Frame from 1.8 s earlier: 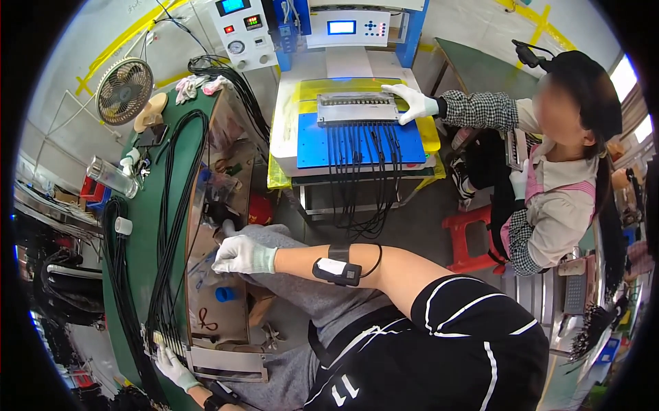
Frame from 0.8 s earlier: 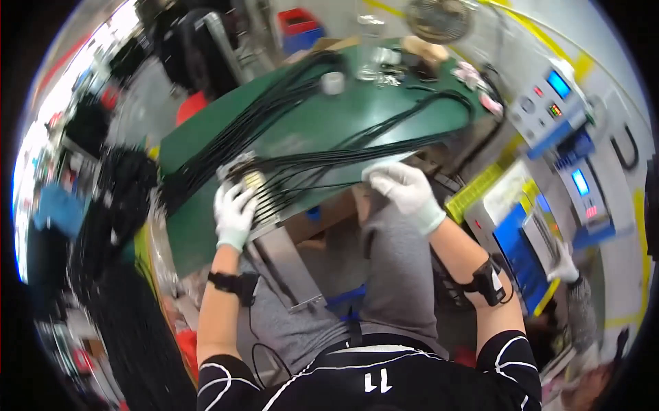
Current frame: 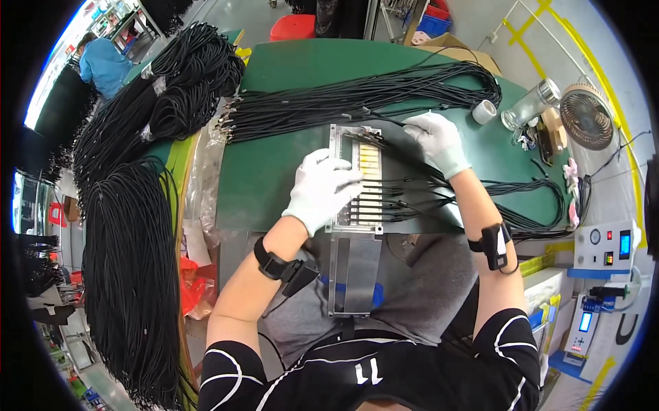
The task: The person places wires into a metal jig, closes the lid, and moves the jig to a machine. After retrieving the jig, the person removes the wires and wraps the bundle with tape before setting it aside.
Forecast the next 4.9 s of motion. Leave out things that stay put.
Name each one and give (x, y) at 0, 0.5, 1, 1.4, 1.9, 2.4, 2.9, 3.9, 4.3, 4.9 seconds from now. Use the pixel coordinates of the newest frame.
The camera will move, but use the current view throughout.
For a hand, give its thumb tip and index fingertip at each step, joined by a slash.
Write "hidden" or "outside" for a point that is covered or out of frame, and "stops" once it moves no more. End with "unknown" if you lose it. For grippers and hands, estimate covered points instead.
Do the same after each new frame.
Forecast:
left hand: (354, 187)/(355, 175) (334, 155)/(329, 152) (345, 171)/(341, 170) (350, 177)/(342, 178) (350, 168)/(345, 173) (341, 177)/(335, 180) (329, 155)/(325, 153) (340, 165)/(340, 156) (364, 186)/(363, 173) (346, 158)/(337, 157)
right hand: (407, 132)/(408, 123) (397, 158)/(396, 151) (366, 180)/(365, 166) (356, 185)/(358, 171) (362, 178)/(359, 164) (363, 187)/(364, 178) (385, 163)/(384, 157) (384, 169)/(379, 163) (393, 153)/(391, 144) (380, 161)/(383, 153)

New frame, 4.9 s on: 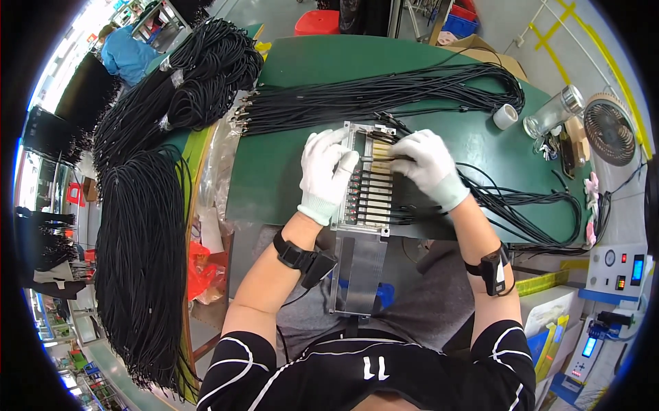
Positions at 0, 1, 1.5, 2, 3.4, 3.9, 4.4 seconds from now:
left hand: (357, 157)/(348, 156) (348, 157)/(347, 151) (376, 175)/(373, 163) (365, 163)/(356, 161) (377, 175)/(375, 161) (364, 158)/(353, 156) (337, 144)/(335, 143)
right hand: (392, 162)/(395, 154) (395, 170)/(394, 162) (410, 149)/(413, 142) (373, 172)/(376, 164) (404, 149)/(411, 144) (383, 163)/(386, 153) (404, 155)/(405, 152)

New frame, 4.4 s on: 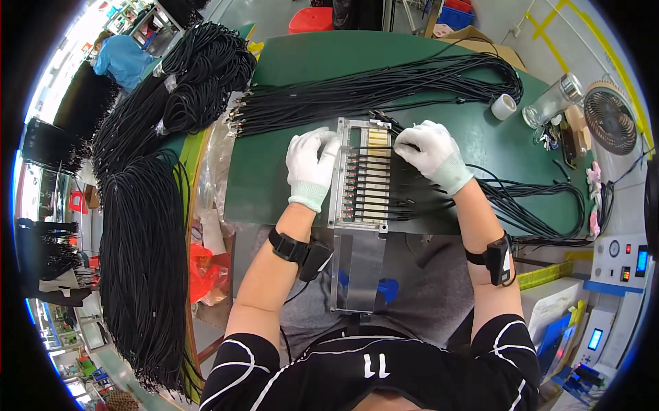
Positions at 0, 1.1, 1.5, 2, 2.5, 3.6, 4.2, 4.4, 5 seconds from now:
bunch of black wires: (488, 195) (490, 194) (488, 193) (490, 195) (491, 195) (503, 202) (491, 194) (490, 194) (504, 203)
left hand: (332, 140)/(331, 139) (366, 151)/(362, 140) (348, 140)/(341, 136) (335, 135)/(332, 132) (367, 151)/(365, 137) (353, 136)/(344, 135) (335, 132)/(334, 130) (334, 133)/(333, 130) (373, 156)/(370, 141)
right hand: (401, 149)/(402, 146) (397, 138)/(405, 135) (387, 145)/(389, 141) (403, 143)/(403, 138) (398, 146)/(400, 141) (392, 149)/(394, 141) (390, 134)/(395, 133) (389, 135)/(394, 132) (401, 129)/(403, 120)

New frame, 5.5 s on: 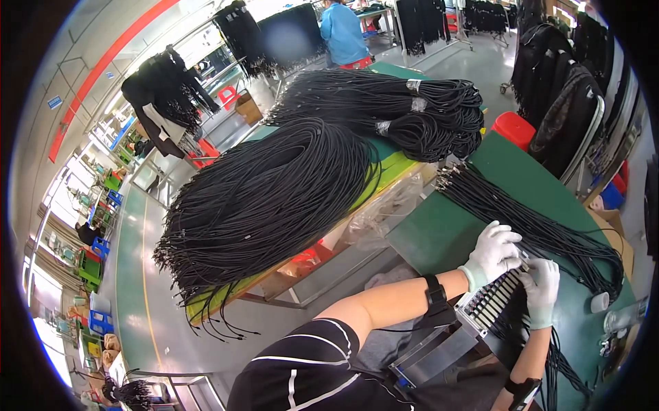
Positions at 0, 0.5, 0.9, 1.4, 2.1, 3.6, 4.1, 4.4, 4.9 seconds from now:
slotted metal jig with hinged lid: (494, 296) (489, 293) (489, 289) (488, 288) (489, 288) (502, 279) (492, 286) (494, 282) (492, 280)
left hand: (515, 263)/(511, 258) (510, 252)/(506, 247) (501, 244)/(500, 241) (499, 241)/(500, 238) (500, 240)/(501, 238) (491, 244)/(500, 240) (494, 258)/(499, 244) (500, 268)/(504, 242) (493, 265)/(500, 240)
right hand: (522, 273)/(529, 270) (531, 278)/(534, 271) (532, 271)/(535, 270) (528, 269)/(530, 263) (530, 267)/(530, 262) (516, 305)/(526, 289) (488, 327)/(501, 313) (477, 332)/(497, 311) (472, 332)/(495, 312)

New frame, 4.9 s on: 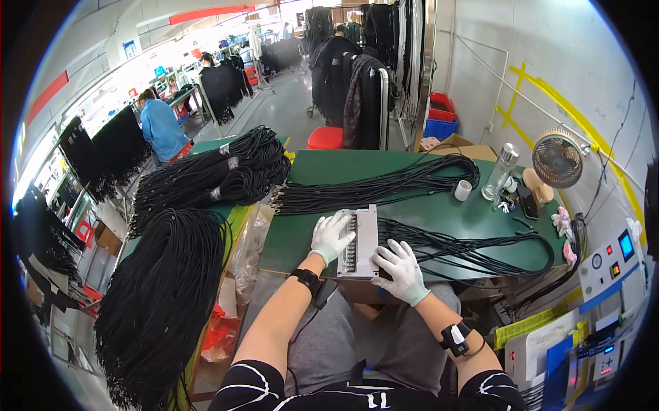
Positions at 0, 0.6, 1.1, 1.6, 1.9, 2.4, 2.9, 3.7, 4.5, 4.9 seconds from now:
right hand: (373, 282)/(376, 257) (374, 281)/(375, 258) (377, 281)/(378, 259) (379, 281)/(380, 258) (378, 281)/(380, 258) (378, 280)/(380, 258) (378, 280)/(380, 258) (381, 279)/(382, 258) (392, 270)/(393, 254) (380, 273)/(379, 263)

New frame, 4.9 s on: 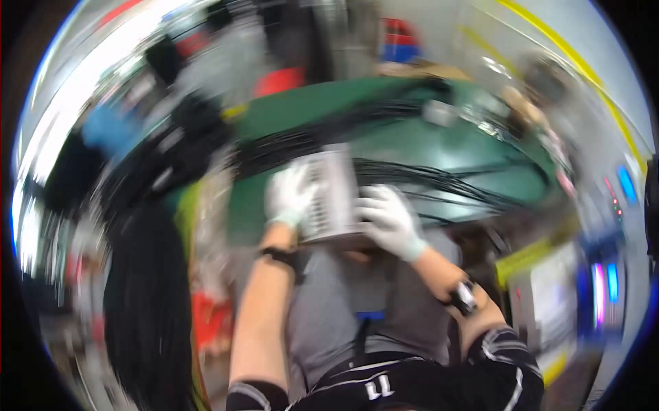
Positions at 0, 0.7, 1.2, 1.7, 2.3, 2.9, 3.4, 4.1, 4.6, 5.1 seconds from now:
slotted metal jig with hinged lid: (327, 195) (313, 193) (338, 197) (342, 191) (341, 191) (333, 196) (329, 196) (327, 188) (314, 185) (361, 209)
slotted metal jig with hinged lid: hidden hidden hidden hidden hidden hidden hidden (562, 332) (556, 327) (558, 308)
left hand: (314, 187)/(306, 167) (300, 185)/(296, 165) (329, 186)/(320, 165) (333, 182)/(325, 163) (333, 179)/(324, 163) (328, 178)/(319, 165) (322, 177)/(314, 165) (311, 168)/(312, 154) (295, 168)/(295, 155) (408, 240)/(414, 215)
right hand: (362, 228)/(359, 216) (412, 223)/(415, 219) (420, 236)/(422, 249) (427, 228)/(418, 234) (424, 234)/(415, 233) (421, 232)/(419, 244) (419, 234)/(414, 246) (578, 352)/(575, 360) (566, 344)/(572, 348) (579, 326)/(578, 322)

